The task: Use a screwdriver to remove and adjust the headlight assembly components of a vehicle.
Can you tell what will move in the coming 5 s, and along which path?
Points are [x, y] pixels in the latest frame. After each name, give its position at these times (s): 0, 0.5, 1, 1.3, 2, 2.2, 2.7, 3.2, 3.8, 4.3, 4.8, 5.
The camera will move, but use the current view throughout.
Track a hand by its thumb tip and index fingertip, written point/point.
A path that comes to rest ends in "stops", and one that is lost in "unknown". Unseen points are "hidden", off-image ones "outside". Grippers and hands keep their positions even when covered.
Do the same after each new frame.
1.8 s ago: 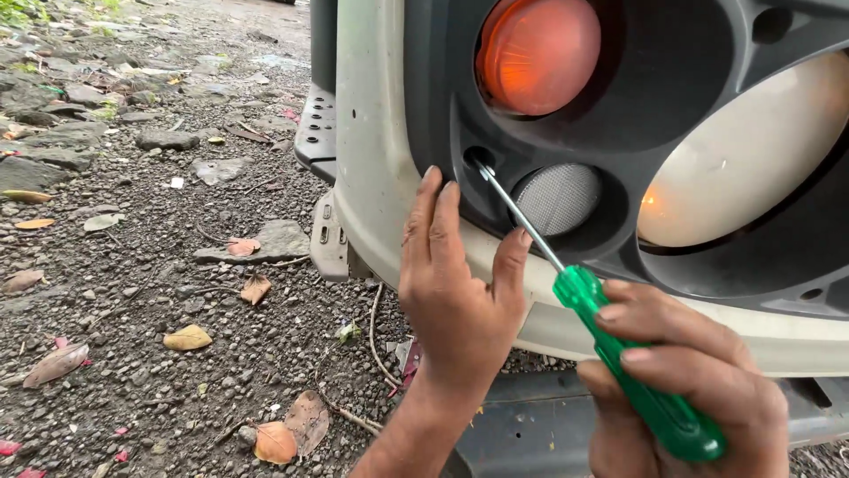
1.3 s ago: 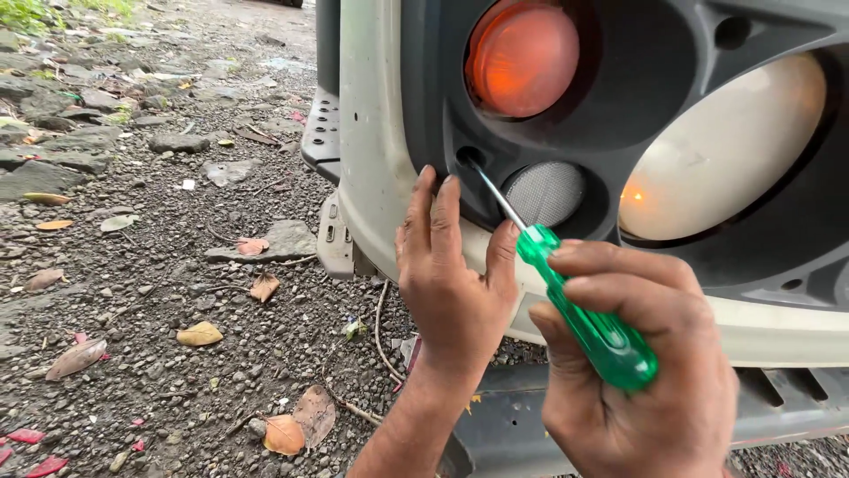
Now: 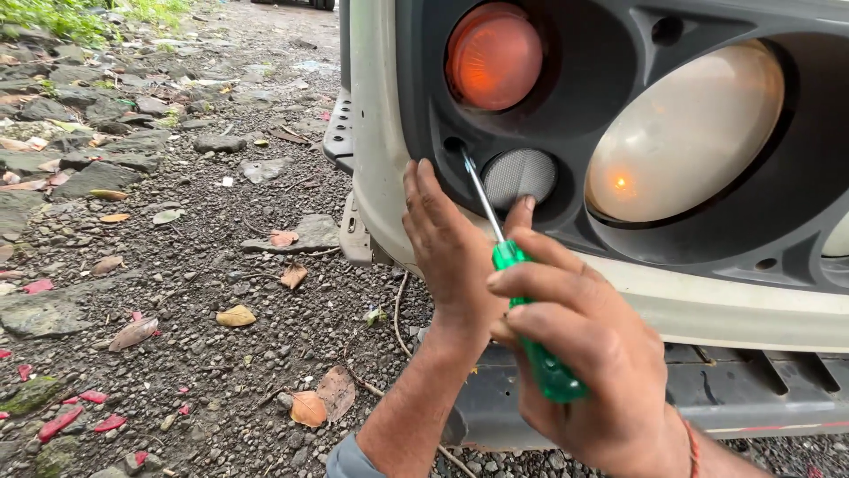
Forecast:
green-handled screwdriver: [507, 252] [496, 228] [502, 243] [495, 235] [659, 382] [688, 350] [570, 356] [544, 290] outside outside outside outside
left hand: [533, 203]/[427, 159] [530, 209]/[429, 161] [533, 211]/[433, 163] [527, 209]/[435, 163] [511, 212]/[429, 166] [509, 210]/[431, 164] [517, 210]/[446, 165] [514, 212]/[452, 178] [516, 217]/[456, 175] [589, 199]/[554, 142] [627, 160]/[577, 100] [610, 150]/[578, 100]
right hand: [492, 311]/[510, 293] [496, 280]/[520, 264] [496, 312]/[499, 284] [498, 298]/[511, 277] [611, 420]/[646, 429] [654, 420]/[680, 439] [575, 419]/[596, 399] [564, 355]/[556, 338] outside outside outside outside

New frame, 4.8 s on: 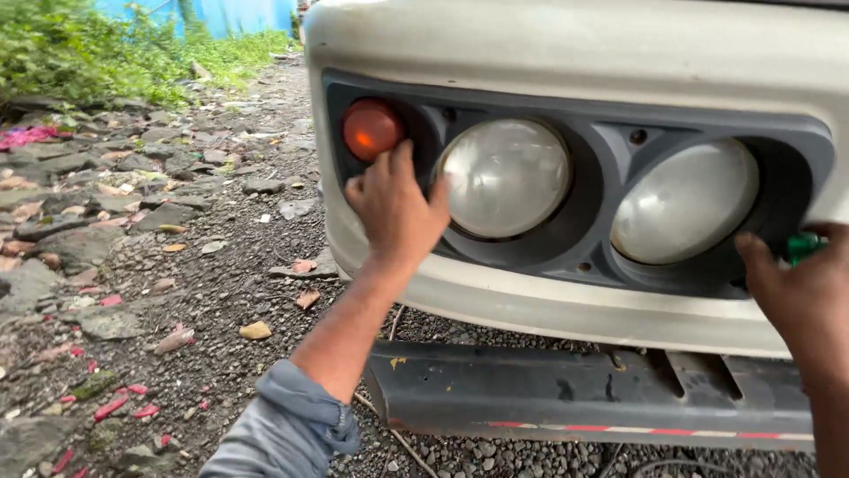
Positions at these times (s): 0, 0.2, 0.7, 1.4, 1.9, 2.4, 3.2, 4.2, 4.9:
green-handled screwdriver: [799, 250] [787, 234] [805, 227] [496, 140] [487, 132] [450, 125] hidden [348, 180] [434, 123]
left hand: [450, 181]/[407, 143] [435, 174]/[407, 143] [435, 170]/[409, 136] [456, 126]/[410, 85] [457, 120]/[411, 86] [454, 119]/[411, 85] [443, 154]/[433, 121] [436, 153]/[424, 123] [439, 206]/[446, 175]
right hand: [745, 239]/[802, 241] [758, 236]/[785, 255] [760, 213]/[771, 244] [601, 174]/[574, 154] [601, 184]/[560, 150] [521, 171]/[507, 154] [342, 175]/[358, 165] [307, 196]/[328, 157] [334, 211]/[342, 192]

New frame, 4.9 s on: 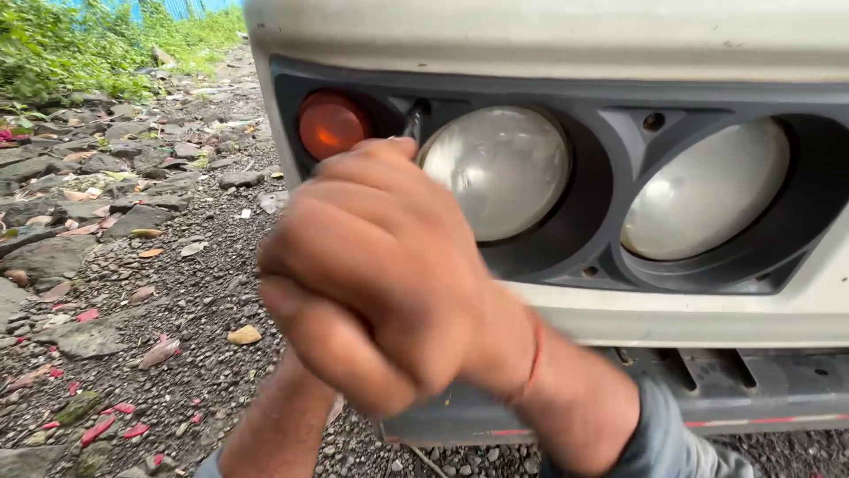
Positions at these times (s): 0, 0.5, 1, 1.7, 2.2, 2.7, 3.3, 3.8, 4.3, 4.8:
green-handled screwdriver: [411, 135] [526, 261] outside outside outside outside outside outside outside outside
dark grey headlight bezel: [557, 183] [557, 183] [557, 183] [557, 183] [557, 183] [557, 183] [557, 183] [557, 183] [577, 166] [583, 165]
left hand: [429, 232]/[435, 188] [520, 265]/[523, 234] [658, 162]/[656, 100] [703, 117]/[662, 75] [684, 114]/[649, 74] [692, 129]/[667, 64] [678, 173]/[681, 67] [681, 221]/[604, 143] [652, 218]/[598, 173] [652, 214]/[605, 150]
right hand: [278, 281]/[286, 252] outside/[510, 413] outside outside outside unknown

